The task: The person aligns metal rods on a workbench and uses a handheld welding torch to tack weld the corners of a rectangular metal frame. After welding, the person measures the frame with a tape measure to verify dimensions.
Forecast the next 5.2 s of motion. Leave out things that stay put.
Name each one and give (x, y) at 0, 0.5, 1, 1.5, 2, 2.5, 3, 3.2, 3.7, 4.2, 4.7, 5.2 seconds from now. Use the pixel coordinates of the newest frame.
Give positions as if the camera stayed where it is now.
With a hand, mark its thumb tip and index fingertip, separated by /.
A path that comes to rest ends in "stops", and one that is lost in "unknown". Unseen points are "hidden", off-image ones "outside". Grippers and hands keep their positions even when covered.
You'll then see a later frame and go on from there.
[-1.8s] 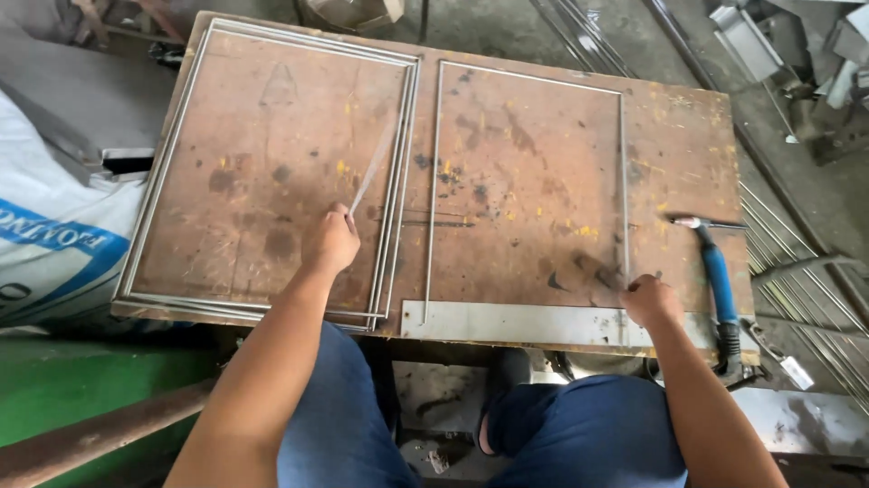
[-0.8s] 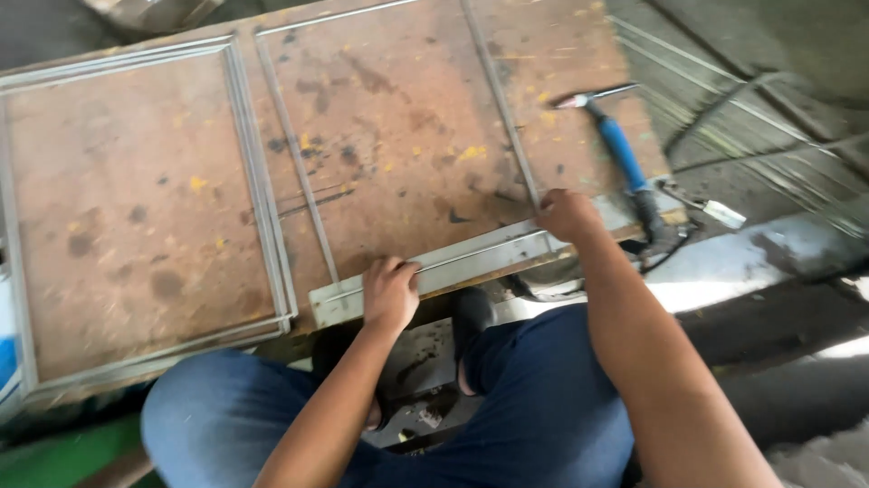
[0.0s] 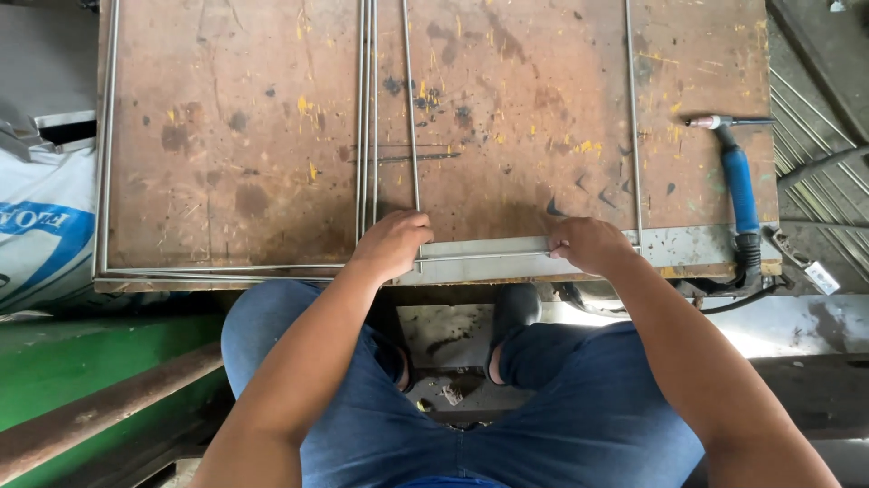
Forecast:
left hand: (406, 247)/(424, 245) (408, 241)/(418, 251) (410, 242)/(420, 245) (431, 261)/(433, 256) (474, 302)/(480, 265) (471, 301)/(481, 265) (468, 298)/(478, 264) (468, 298)/(477, 263) (473, 295)/(477, 261) (473, 297)/(477, 262) (474, 299)/(477, 263) (526, 308)/(532, 264)
right hand: (554, 252)/(555, 251) (566, 254)/(562, 256) (563, 254)/(561, 257) (561, 257)/(562, 260) (562, 261)/(565, 257) (562, 260)/(564, 258) (560, 259)/(561, 259) (559, 262)/(559, 258) (555, 266)/(558, 259) (553, 258)/(558, 259) (553, 258)/(556, 260) (569, 236)/(570, 222)

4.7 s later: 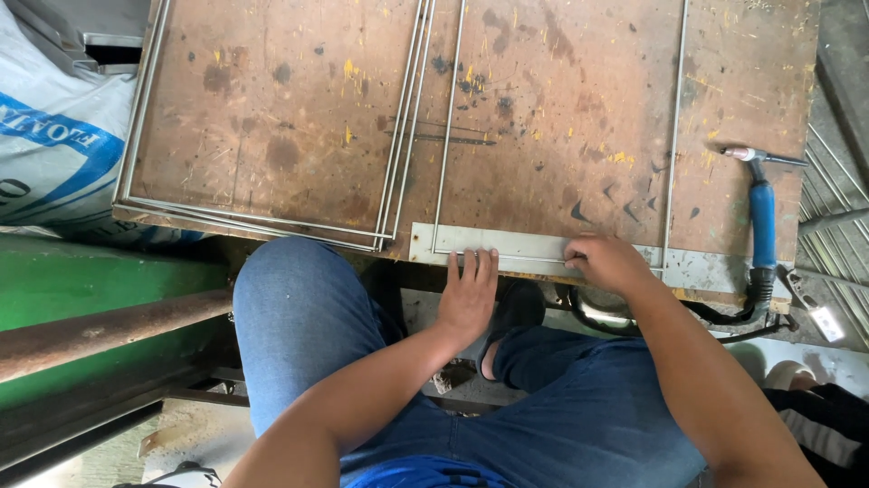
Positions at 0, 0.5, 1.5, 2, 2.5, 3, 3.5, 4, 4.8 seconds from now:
blue-handled welding torch: (762, 222) (762, 222) (761, 218) outside (489, 304) (466, 300) (464, 296) (463, 295) (458, 299)
left hand: (483, 290)/(494, 254) (533, 307)/(547, 264) (530, 294)/(546, 255) (535, 294)/(546, 262) (523, 301)/(536, 261) (528, 282)/(549, 257) (521, 274)/(546, 258) (497, 270)/(517, 259) (514, 267)/(537, 247)
right hand: (569, 262)/(571, 264) (590, 242)/(593, 230) (747, 254)/(746, 246) outside (494, 323)/(516, 285) (474, 318)/(496, 284) (474, 317)/(492, 278) (471, 316)/(488, 275) (463, 320)/(480, 277)

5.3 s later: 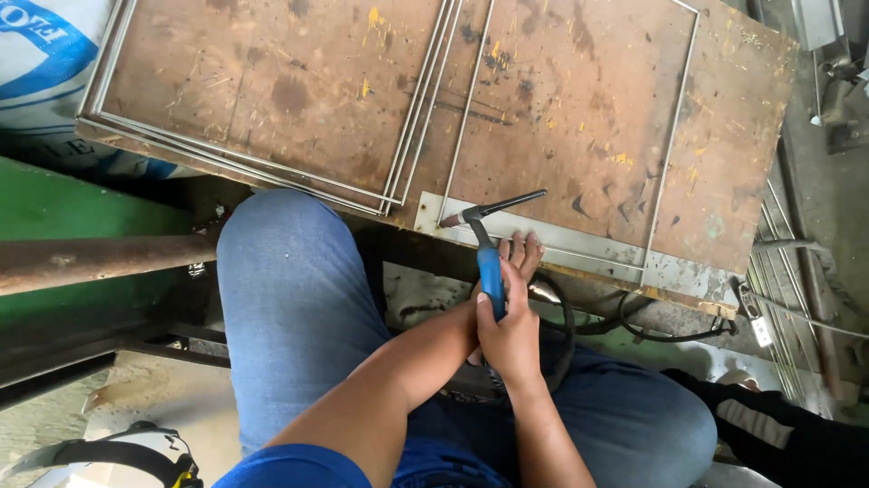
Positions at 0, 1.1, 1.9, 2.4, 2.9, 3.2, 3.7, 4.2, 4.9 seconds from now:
blue-handled welding torch: (490, 277) (494, 278) (748, 318) outside (777, 340) (744, 351) (730, 345) (752, 336) (751, 305)
left hand: (503, 258)/(530, 234) (509, 257)/(523, 232) (581, 155)/(598, 91) (626, 194)/(632, 198) (611, 273)/(646, 255) (628, 287)/(654, 248) (633, 273)/(664, 226) (636, 273)/(661, 227) (630, 269)/(658, 226)
right hand: (479, 298)/(501, 258) (486, 299)/(508, 258) (753, 305)/(746, 310) outside (780, 334)/(756, 348) (745, 343)/(720, 358) (731, 344)/(710, 358) (749, 340)/(754, 327) (749, 316)/(762, 300)

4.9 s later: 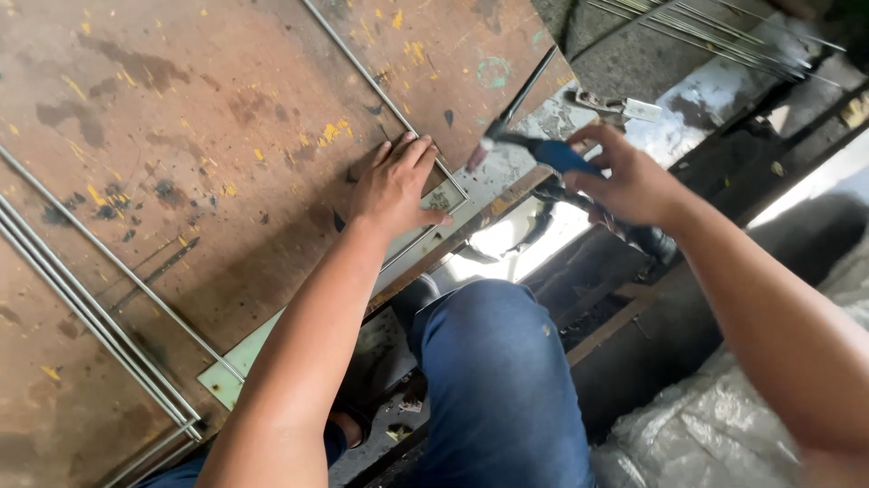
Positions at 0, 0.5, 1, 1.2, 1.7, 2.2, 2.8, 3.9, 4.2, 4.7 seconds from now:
blue-handled welding torch: (565, 161) (536, 270) (526, 266) (524, 264) (518, 267) stops
right hand: (569, 181)/(574, 139) (535, 275)/(555, 257) (519, 277)/(542, 258) (518, 277)/(541, 258) (511, 280)/(536, 261) (511, 282)/(536, 264) stops

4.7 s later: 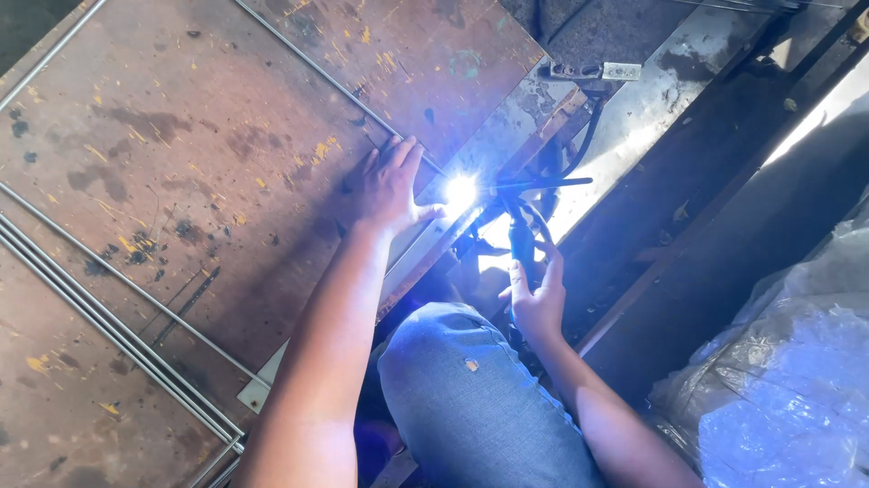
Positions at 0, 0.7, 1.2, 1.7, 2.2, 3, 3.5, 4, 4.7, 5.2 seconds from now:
blue-handled welding torch: (523, 247) (524, 249) (520, 249) (550, 125) (485, 126) (485, 142) (511, 162) (514, 172) (514, 164) (508, 164)
left hand: (441, 214)/(421, 148) (446, 215)/(419, 148) (447, 215)/(419, 149) (448, 211)/(420, 148) (453, 211)/(427, 146) (453, 215)/(425, 148) (455, 214)/(423, 143) (429, 167)/(431, 140) (456, 214)/(425, 144) (457, 214)/(424, 142)
right hand: (517, 265)/(538, 245) (517, 264)/(541, 245) (515, 264)/(538, 244) (550, 152)/(557, 113) (500, 136)/(489, 108) (496, 159)/(483, 121) (531, 184)/(517, 146) (536, 196)/(517, 159) (534, 187)/(521, 146) (529, 186)/(510, 149)

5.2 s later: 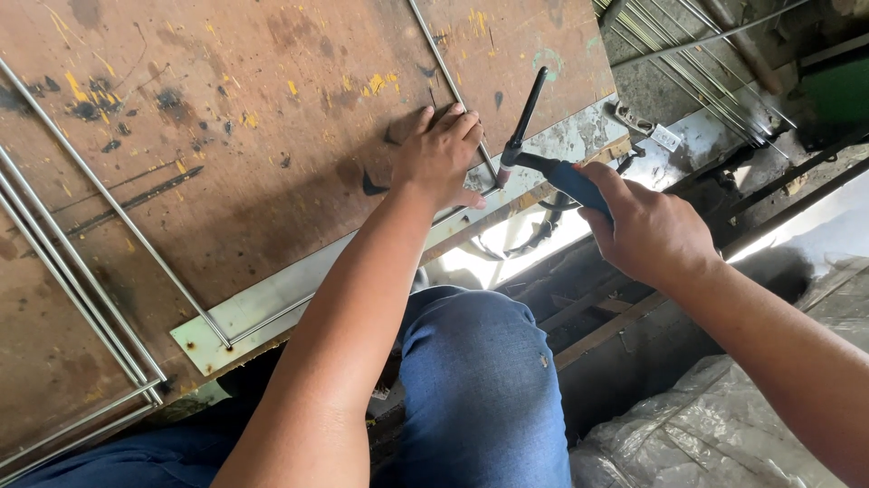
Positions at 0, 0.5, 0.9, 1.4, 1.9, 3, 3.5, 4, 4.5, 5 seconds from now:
short straight steel rod: (304, 300) (304, 300) (304, 300) (304, 300) (304, 300) (304, 300) (304, 300) (304, 300) (304, 300) (377, 249)
U-shaped steel rod frame: (265, 102) (265, 102) (265, 102) (265, 102) (265, 102) (265, 102) (265, 102) (265, 102) (265, 102) (242, 54)
blue-handled welding torch: (577, 184) (571, 174) (571, 176) (568, 181) (567, 181) (572, 170) (569, 175) (578, 172) (604, 119) (549, 36)
left hand: (484, 211)/(480, 124) (482, 211)/(478, 131) (484, 211)/(479, 128) (485, 208)/(481, 126) (484, 208)/(481, 126) (484, 212)/(479, 129) (484, 205)/(478, 128) (483, 210)/(479, 129) (449, 189)/(435, 119) (106, 170)/(105, 184)
right hand: (589, 214)/(587, 171) (584, 203)/(587, 162) (586, 208)/(588, 164) (583, 211)/(583, 168) (585, 213)/(580, 167) (586, 199)/(589, 156) (587, 209)/(586, 168) (592, 204)/(588, 156) (594, 151)/(617, 119) (471, 29)/(474, 19)

